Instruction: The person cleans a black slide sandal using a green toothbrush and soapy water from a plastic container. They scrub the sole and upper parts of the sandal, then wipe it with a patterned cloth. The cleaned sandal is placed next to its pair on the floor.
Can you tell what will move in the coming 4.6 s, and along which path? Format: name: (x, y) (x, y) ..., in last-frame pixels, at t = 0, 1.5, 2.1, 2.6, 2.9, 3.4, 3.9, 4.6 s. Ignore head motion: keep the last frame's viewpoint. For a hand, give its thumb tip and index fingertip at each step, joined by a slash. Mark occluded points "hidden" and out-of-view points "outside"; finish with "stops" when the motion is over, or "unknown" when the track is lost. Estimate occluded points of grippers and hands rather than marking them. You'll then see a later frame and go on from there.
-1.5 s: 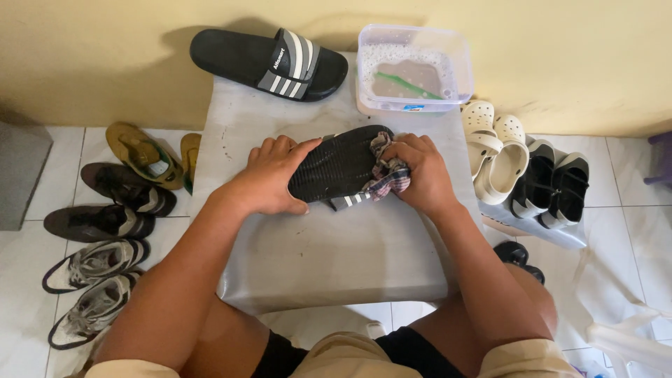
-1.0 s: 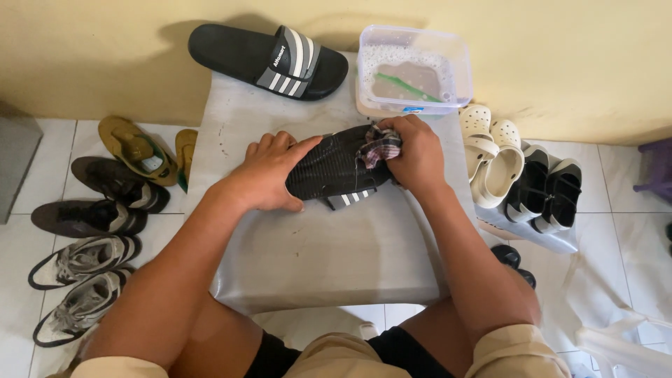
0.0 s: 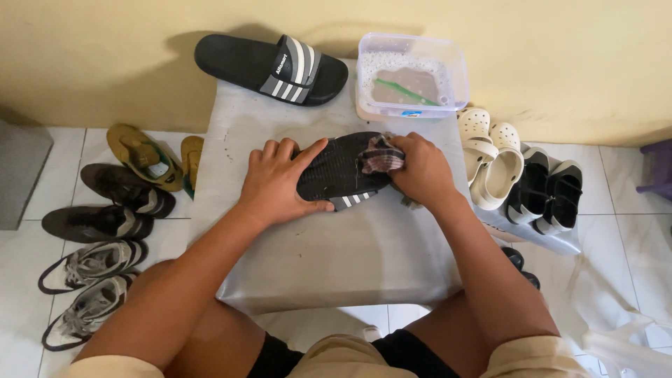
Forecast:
plaid cloth: (382, 158) (379, 156) (389, 195) (381, 175) (373, 158) (365, 196) (333, 199) (385, 166)
left hand: (332, 211)/(324, 140) (333, 215)/(327, 141) (330, 218)/(330, 144) (330, 218)/(330, 144) (332, 221)/(330, 144) (333, 219)/(330, 144) (311, 197)/(330, 144) (334, 217)/(330, 144)
right hand: (392, 169)/(388, 147) (389, 166)/(384, 148) (393, 208)/(387, 189) (387, 174)/(381, 159) (381, 153)/(379, 140) (364, 193)/(362, 188) (313, 192)/(313, 192) (391, 169)/(386, 156)

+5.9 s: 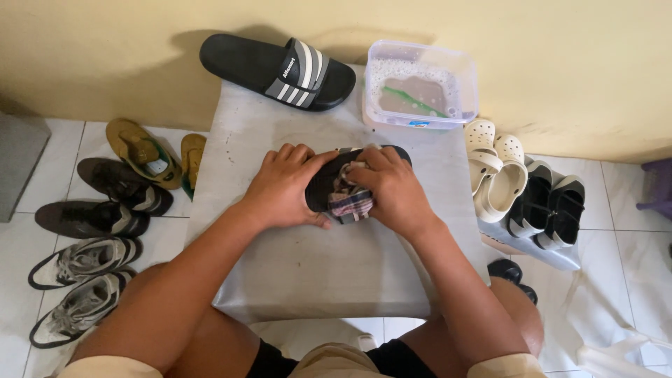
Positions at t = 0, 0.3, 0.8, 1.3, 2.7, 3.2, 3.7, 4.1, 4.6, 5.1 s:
black slide sandal with striped strap: (334, 181) (336, 181) (332, 179) (335, 177) (339, 162) (348, 165) (342, 167) (347, 176) (340, 175) (346, 171)
plaid cloth: (352, 194) (385, 169) (388, 166) (337, 177) (452, 172) (475, 167) (431, 155) (340, 155) (350, 178) (379, 224)
left hand: (326, 230)/(335, 152) (330, 231)/(333, 151) (292, 227)/(299, 154) (298, 229)/(301, 158) (298, 199)/(299, 144) (288, 147)/(287, 172) (353, 175)/(350, 144) (325, 134)/(335, 136) (315, 132)/(342, 130) (361, 155)/(342, 138)
right hand: (354, 190)/(348, 179) (394, 172)/(387, 162) (402, 170)/(392, 159) (339, 173)/(325, 163) (450, 157)/(446, 146) (484, 142)/(478, 142) (427, 149)/(437, 129) (340, 180)/(341, 145) (347, 193)/(351, 172) (375, 240)/(382, 215)

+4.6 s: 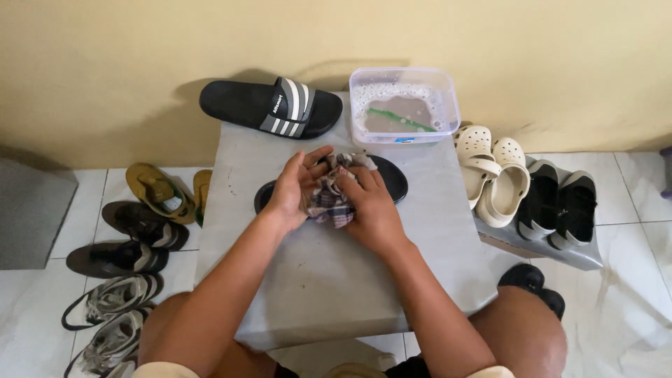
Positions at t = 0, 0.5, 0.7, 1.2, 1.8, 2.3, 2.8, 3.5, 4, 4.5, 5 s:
black slide sandal with striped strap: (331, 189) (335, 185) (336, 186) (325, 188) (335, 179) (329, 190) (336, 181) (334, 181) (333, 183) (334, 186) (309, 178)
plaid cloth: (334, 191) (363, 240) (399, 239) (324, 169) (235, 203) (254, 165) (284, 195) (280, 215) (307, 244) (418, 200) (400, 200)
left hand: (302, 151)/(329, 146) (346, 169)/(329, 154) (364, 184)/(349, 172) (361, 195)/(350, 201) (369, 188)/(354, 197) (323, 217)/(343, 212) (251, 152)/(247, 137) (331, 172)/(316, 186) (327, 164)/(307, 193) (331, 169)/(316, 193) (334, 198)/(329, 190)
right hand: (334, 206)/(333, 185) (364, 249)/(368, 224) (391, 243)/(396, 217) (358, 171)/(340, 148) (240, 212)/(223, 198) (310, 154)/(275, 126) (273, 227)/(265, 186) (272, 234)/(268, 233) (313, 248)/(312, 241) (436, 220)/(418, 191) (396, 223)/(382, 190)

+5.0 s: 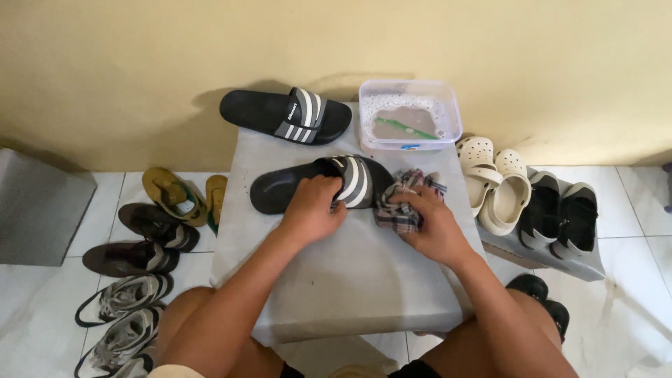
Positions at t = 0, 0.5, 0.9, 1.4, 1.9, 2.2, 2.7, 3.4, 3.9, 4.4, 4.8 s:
black slide sandal with striped strap: (320, 186) (294, 180) (300, 187) (295, 188) (292, 187) (303, 190) (327, 176) (321, 156) (317, 157) (295, 144) (283, 159)
black slide sandal with striped strap: (286, 116) (286, 116) (286, 116) (286, 116) (278, 119) (279, 117) (253, 143) (283, 174) (274, 177) (298, 192) (321, 183)
plaid cloth: (407, 201) (361, 250) (369, 257) stops
left hand: (344, 205)/(338, 197) (285, 196)/(294, 183) (300, 198)/(305, 186) (284, 156)/(286, 149) (289, 124)/(273, 106) (278, 118)/(275, 115) (234, 144)/(241, 143) (276, 166)/(281, 161) (313, 162)/(309, 154) (304, 139)/(298, 144) (299, 140)/(295, 143)
right hand: (402, 229)/(389, 197) (403, 231)/(388, 210) (385, 229)/(376, 214) (367, 235)/(366, 216) (343, 195)/(302, 168) (338, 199)/(303, 171) (360, 199)/(332, 163) (347, 193)/(328, 135) (345, 258)/(349, 223) (368, 243)/(366, 223) (361, 205)/(370, 183)

